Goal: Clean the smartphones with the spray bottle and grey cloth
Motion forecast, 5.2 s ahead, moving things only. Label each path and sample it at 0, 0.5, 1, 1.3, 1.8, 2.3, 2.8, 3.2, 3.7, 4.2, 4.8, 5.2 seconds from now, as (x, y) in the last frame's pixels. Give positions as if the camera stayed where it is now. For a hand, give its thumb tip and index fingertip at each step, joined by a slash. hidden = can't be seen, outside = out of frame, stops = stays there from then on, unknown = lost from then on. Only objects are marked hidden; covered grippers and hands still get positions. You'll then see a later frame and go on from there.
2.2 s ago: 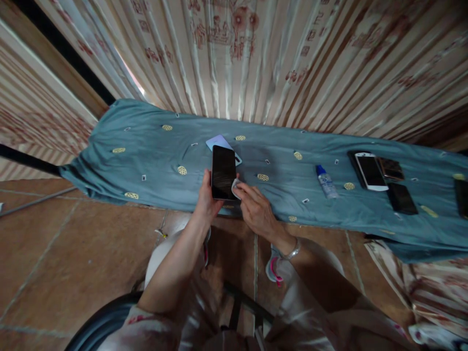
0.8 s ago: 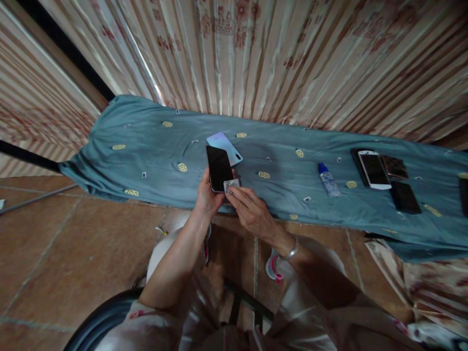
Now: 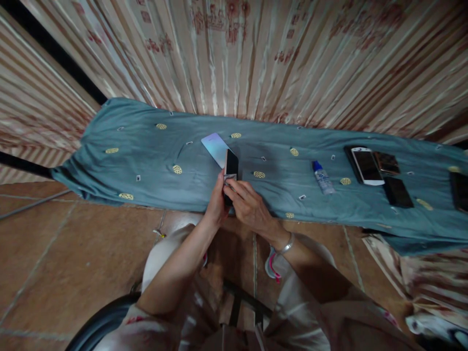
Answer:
white smartphone with black screen: (231, 174) (234, 174) (246, 183) (248, 182) (241, 182) (230, 177) (224, 173) (224, 173) (228, 174) (239, 183) (244, 190) (242, 187)
small grey cloth: (230, 179) (231, 177) (250, 162) (255, 161) (257, 164) (243, 171) (236, 183) (231, 191) (223, 191) (236, 174) (249, 163) (254, 163)
left hand: (223, 174)/(231, 169) (227, 177)/(233, 177) (244, 184)/(247, 178) (246, 184)/(248, 177) (235, 177)/(242, 170) (220, 173)/(230, 168) (212, 171)/(224, 170) (211, 169)/(229, 167) (206, 170)/(233, 169) (223, 176)/(238, 178) (238, 179)/(248, 175) (232, 178)/(245, 175)
right hand: (234, 198)/(219, 188) (237, 194)/(221, 185) (254, 176)/(240, 165) (260, 174)/(249, 158) (261, 173)/(250, 161) (250, 183)/(237, 172) (245, 196)/(229, 186) (235, 207)/(219, 197) (229, 210)/(212, 198) (242, 193)/(225, 180) (254, 181)/(239, 165) (256, 180)/(244, 164)

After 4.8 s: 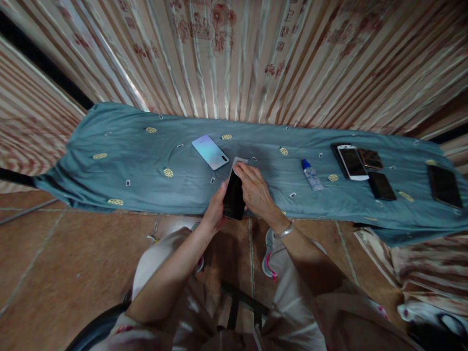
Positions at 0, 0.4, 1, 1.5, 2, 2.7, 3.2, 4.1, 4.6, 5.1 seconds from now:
white smartphone with black screen: (235, 191) (233, 188) (226, 183) (221, 178) (217, 176) (228, 182) (236, 189) (242, 197) (237, 186) (228, 177)
small grey cloth: (239, 164) (244, 164) (235, 172) (220, 186) (222, 192) (242, 175) (252, 170) (248, 164) (255, 173) (243, 183)
left hand: (228, 180)/(238, 175) (223, 179)/(236, 176) (213, 176)/(227, 172) (208, 171)/(223, 171) (203, 171)/(220, 169) (216, 176)/(229, 172) (229, 181)/(237, 175) (241, 190)/(244, 183) (231, 178)/(239, 173) (221, 171)/(228, 165)
right hand: (245, 182)/(230, 167) (247, 181)/(235, 165) (240, 189)/(225, 174) (228, 208)/(211, 192) (232, 212)/(214, 197) (247, 189)/(236, 176) (256, 177)/(245, 168) (253, 177)/(239, 167) (257, 174)/(249, 165) (245, 183)/(237, 175)

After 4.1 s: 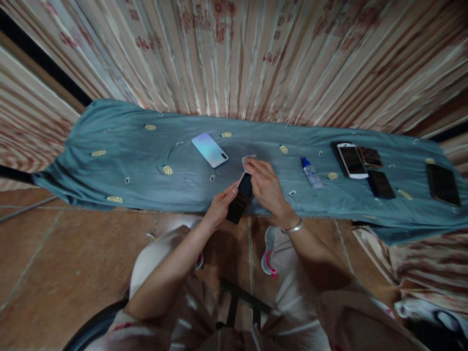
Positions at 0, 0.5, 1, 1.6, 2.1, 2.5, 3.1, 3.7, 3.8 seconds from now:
white smartphone with black screen: (241, 194) (236, 184) (228, 174) (215, 168) (214, 168) (214, 167) (225, 167) (227, 174) (225, 175)
small grey cloth: (248, 162) (254, 171) (243, 181) (229, 200) (225, 202) (230, 193) (240, 188) (247, 182) (245, 182)
left hand: (240, 188)/(243, 181) (230, 175)/(239, 171) (220, 169)/(227, 162) (206, 162)/(212, 154) (213, 164)/(210, 154) (218, 166)/(210, 158) (233, 173)/(221, 163) (209, 163)/(229, 168) (207, 163)/(231, 166)
right hand: (253, 175)/(239, 165) (257, 172)/(249, 163) (245, 180)/(237, 173) (228, 195)/(225, 192) (222, 199)/(223, 196) (236, 187)/(233, 183) (228, 192)/(228, 182) (241, 186)/(237, 182) (240, 187)/(236, 183)

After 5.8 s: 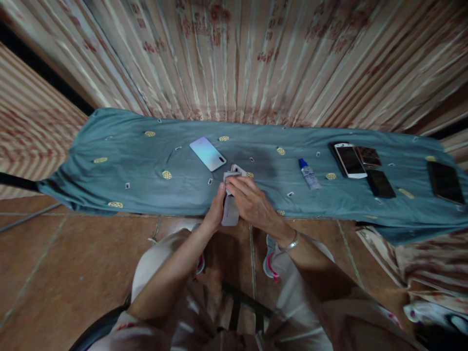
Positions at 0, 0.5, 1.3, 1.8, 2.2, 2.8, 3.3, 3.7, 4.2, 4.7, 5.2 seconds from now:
white smartphone with black screen: (233, 196) (235, 197) (239, 200) (233, 195) (230, 190) (220, 182) (208, 177) (207, 173) (205, 175) (214, 179) (222, 190)
small grey cloth: (231, 178) (223, 190) (247, 171) (251, 175) (243, 180) (238, 188) (227, 205) (221, 208) (225, 197) (214, 193) (221, 169)
right hand: (235, 193)/(221, 186) (227, 208)/(213, 203) (255, 177)/(240, 169) (253, 174)/(246, 169) (244, 178)/(240, 174) (235, 186)/(231, 183) (226, 201)/(227, 199) (218, 203)/(222, 203) (229, 191)/(230, 191) (221, 209)/(206, 203) (225, 192)/(211, 178)

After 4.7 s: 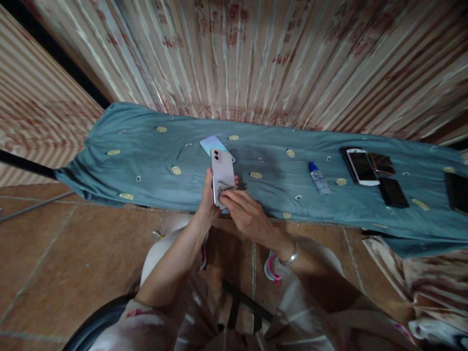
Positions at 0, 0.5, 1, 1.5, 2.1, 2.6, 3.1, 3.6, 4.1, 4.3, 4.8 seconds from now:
white smartphone with black screen: (223, 176) (230, 189) (233, 190) (228, 187) (234, 194) (234, 195) (224, 186) (220, 179) (217, 178) (225, 183) (233, 190)
small grey cloth: (224, 190) (231, 167) (239, 164) (240, 165) (241, 161) (241, 160) (230, 167) (214, 191) (224, 185) (232, 177) (240, 165)
left hand: (208, 169)/(233, 173) (220, 179)/(236, 179) (223, 181)/(239, 182) (217, 179)/(236, 178) (226, 185)/(241, 186) (226, 185)/(243, 186) (213, 178)/(230, 174) (206, 172)/(232, 175) (203, 170)/(226, 168) (213, 176)/(231, 174) (225, 181)/(237, 178)
right hand: (230, 207)/(215, 200) (235, 191)/(221, 176) (242, 183)/(231, 168) (242, 185)/(232, 170) (244, 181)/(235, 166) (247, 180)/(236, 165) (234, 193)/(222, 179) (223, 219)/(207, 202) (230, 210)/(218, 196) (236, 199)/(224, 186) (241, 185)/(232, 170)

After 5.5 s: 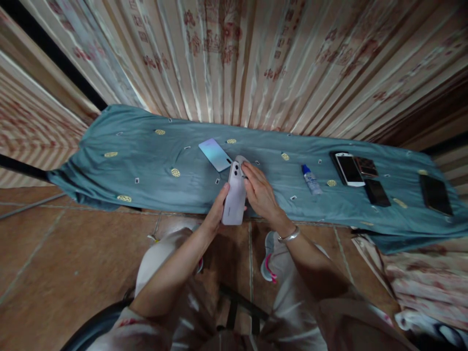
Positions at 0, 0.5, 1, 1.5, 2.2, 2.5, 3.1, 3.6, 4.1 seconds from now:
white smartphone with black screen: (235, 194) (233, 193) (225, 186) (224, 182) (216, 179) (219, 180) (232, 189) (240, 199) (241, 196)
small grey cloth: (241, 162) (243, 162) (234, 173) (223, 183) (220, 193) (229, 187) (230, 187) (243, 172) (253, 172)
left hand: (228, 185)/(241, 184) (226, 184)/(239, 183) (212, 177)/(228, 173) (212, 177)/(230, 176) (202, 169)/(225, 170) (205, 170)/(226, 172) (221, 179)/(237, 183) (240, 189)/(246, 194) (242, 185)/(250, 197)
right hand: (245, 181)/(238, 165) (245, 181)/(237, 166) (236, 194)/(225, 180) (227, 208)/(217, 192) (229, 222)/(214, 208) (233, 213)/(221, 199) (237, 208)/(222, 195) (250, 190)/(236, 177) (258, 182)/(249, 166)

